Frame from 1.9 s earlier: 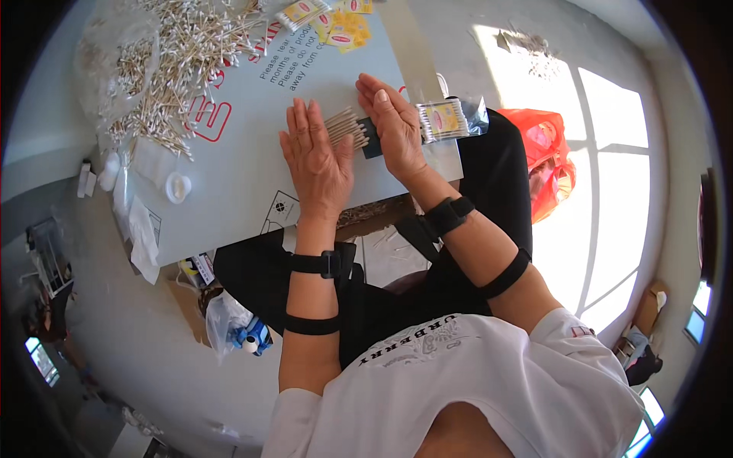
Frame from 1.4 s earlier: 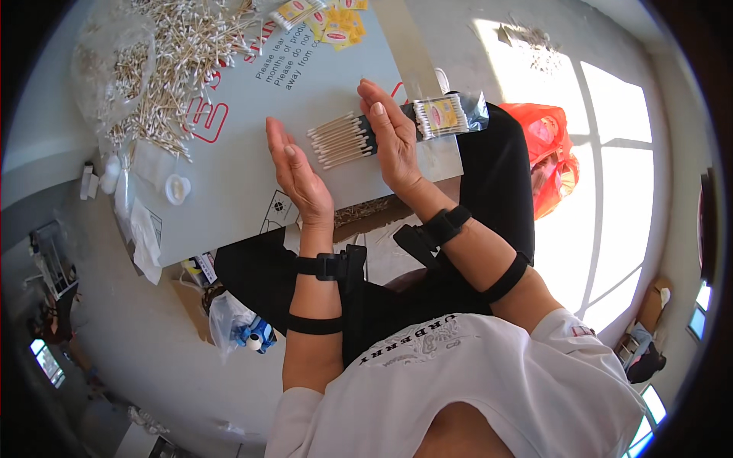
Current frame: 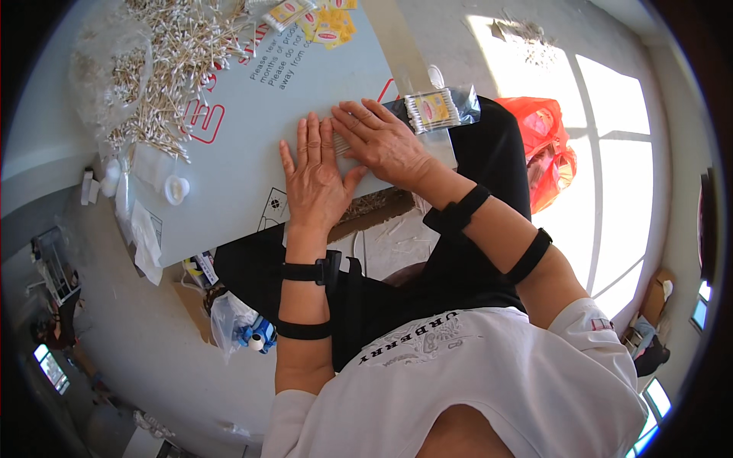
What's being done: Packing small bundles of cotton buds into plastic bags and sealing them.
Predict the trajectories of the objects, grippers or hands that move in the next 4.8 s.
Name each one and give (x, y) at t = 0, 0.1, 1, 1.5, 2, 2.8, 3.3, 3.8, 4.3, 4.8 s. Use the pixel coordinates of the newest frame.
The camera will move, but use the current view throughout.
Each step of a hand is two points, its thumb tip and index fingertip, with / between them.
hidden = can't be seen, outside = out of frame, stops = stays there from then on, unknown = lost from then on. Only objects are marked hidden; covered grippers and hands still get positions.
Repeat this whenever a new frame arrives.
bundle of cotton buds: (340, 143) (342, 142) (344, 130) (343, 129) (342, 138) (361, 140) stops
right hand: (350, 154)/(333, 120) (353, 155)/(335, 122) (358, 129)/(359, 118) (358, 130)/(358, 122) (349, 152)/(337, 120) (369, 156)/(358, 126) (387, 135)/(378, 123) (380, 138)/(383, 138) (381, 135)/(383, 124) (376, 154)/(367, 132)

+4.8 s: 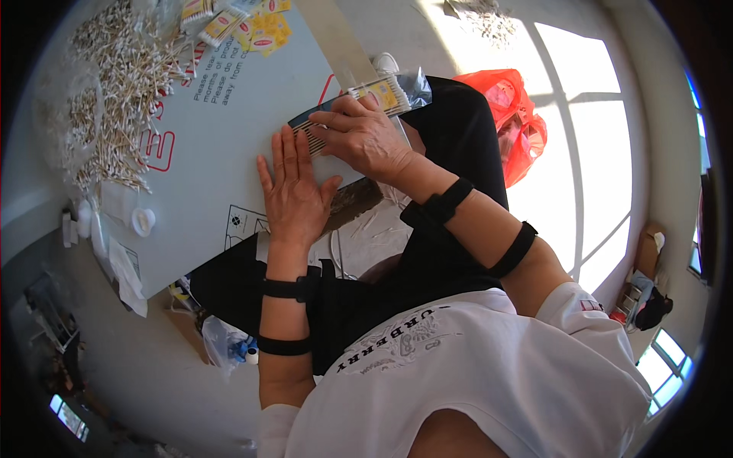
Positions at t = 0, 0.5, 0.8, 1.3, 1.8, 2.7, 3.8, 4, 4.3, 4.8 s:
bundle of cotton buds: (312, 137) (312, 136) (313, 137) (314, 136) (326, 127) (349, 111) (354, 108) (356, 107) (362, 102) (369, 101)
right hand: (329, 154)/(317, 133) (334, 153)/(322, 139) (336, 150)/(325, 137) (341, 152)/(340, 145) (349, 131)/(339, 94) (365, 123)/(361, 77) (387, 73)/(371, 81) stops

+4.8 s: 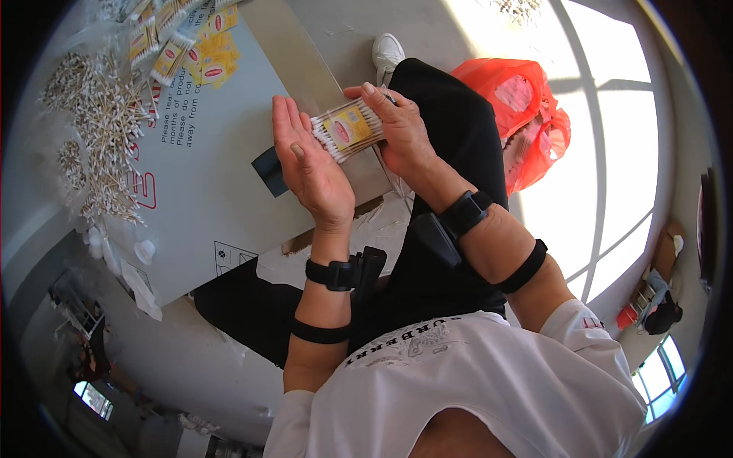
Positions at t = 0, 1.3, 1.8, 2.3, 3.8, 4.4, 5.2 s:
clear plastic bag with yellow label: (352, 126) (318, 144) stops
bundle of cotton buds: hidden (218, 165) (208, 151) (215, 161) (227, 182) (237, 191) (243, 180)
left hand: (295, 147)/(275, 100) (216, 180)/(206, 183) (244, 173)/(199, 156) (240, 175)/(188, 163) (246, 194)/(210, 185) (247, 198)/(217, 187) (253, 190)/(219, 173)
right hand: (364, 84)/(346, 93) (175, 90)/(186, 81) (166, 106)/(169, 91) (226, 139)/(227, 133) (212, 141)/(214, 132) (229, 158)/(231, 151) (240, 158)/(238, 157)

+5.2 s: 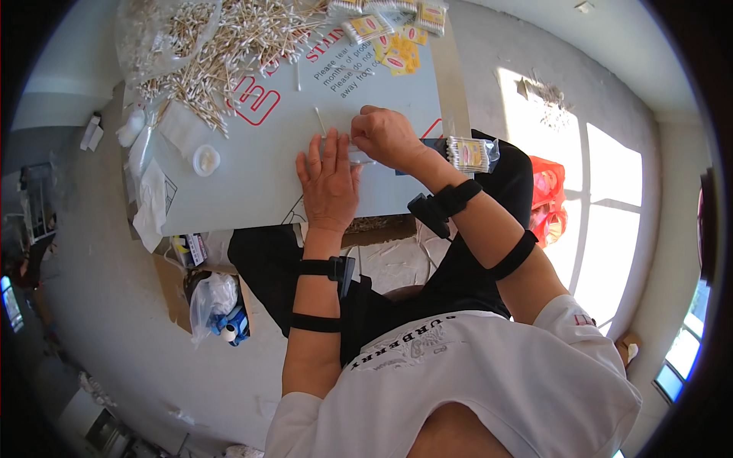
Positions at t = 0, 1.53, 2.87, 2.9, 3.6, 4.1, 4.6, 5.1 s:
left hand: (356, 167)/(343, 136) (362, 168)/(339, 133) (337, 146)/(307, 119) (330, 142)/(302, 118) (353, 165)/(333, 132) (357, 159)/(335, 121) (330, 157)/(323, 130) (326, 158)/(311, 129)
right hand: (360, 137)/(359, 135) (339, 99)/(343, 97) (373, 128)/(368, 109) (370, 128)/(366, 108) (357, 129)/(356, 123) (364, 130)/(367, 129) (360, 137)/(364, 131) (364, 127)/(367, 117)

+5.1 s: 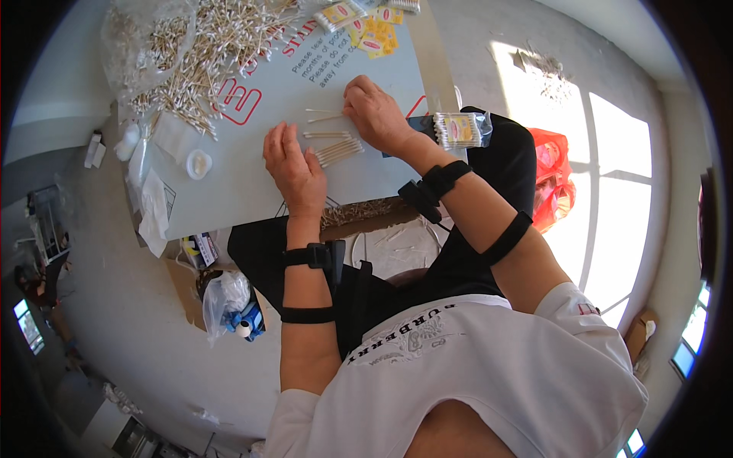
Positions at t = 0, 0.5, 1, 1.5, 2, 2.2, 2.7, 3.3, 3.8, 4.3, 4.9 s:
bundle of cotton buds: (336, 149) (343, 141) (341, 139) (342, 140) (341, 141) (342, 141) (342, 144) (346, 147) stops
left hand: (313, 149)/(293, 122) (351, 160)/(324, 124) (352, 156)/(318, 122) (357, 155)/(318, 121) unknown
right hand: (348, 113)/(350, 103) (349, 122)/(351, 115) (361, 150)/(360, 139) (361, 144)/(360, 137) (361, 141)/(360, 136) (359, 136)/(355, 129) (358, 137)/(351, 130) (347, 122)/(350, 114) (280, 51)/(293, 40) (328, 88)/(332, 80) (312, 56)/(315, 55)

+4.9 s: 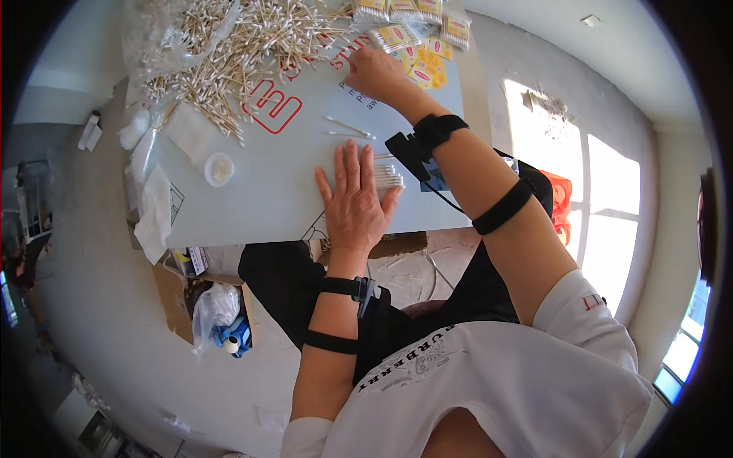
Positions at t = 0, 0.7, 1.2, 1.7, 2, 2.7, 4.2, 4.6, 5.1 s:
bundle of cotton buds: (384, 174) (379, 169) (390, 165) (397, 164) (402, 161) (440, 170) (432, 167) stops
left hand: (395, 188)/(365, 148) (390, 184)/(360, 146) (382, 151)/(367, 121) (398, 184)/(387, 143) (397, 176)/(392, 141) (433, 154)/(422, 125) (440, 197)/(426, 150) stops
right hand: (353, 74)/(355, 73) (380, 151)/(375, 144) (405, 145)/(399, 125) (427, 143)/(417, 125) (425, 138)/(418, 118) (456, 150)/(451, 132) (435, 185)/(434, 155) (438, 178)/(436, 148) (437, 184)/(436, 160)

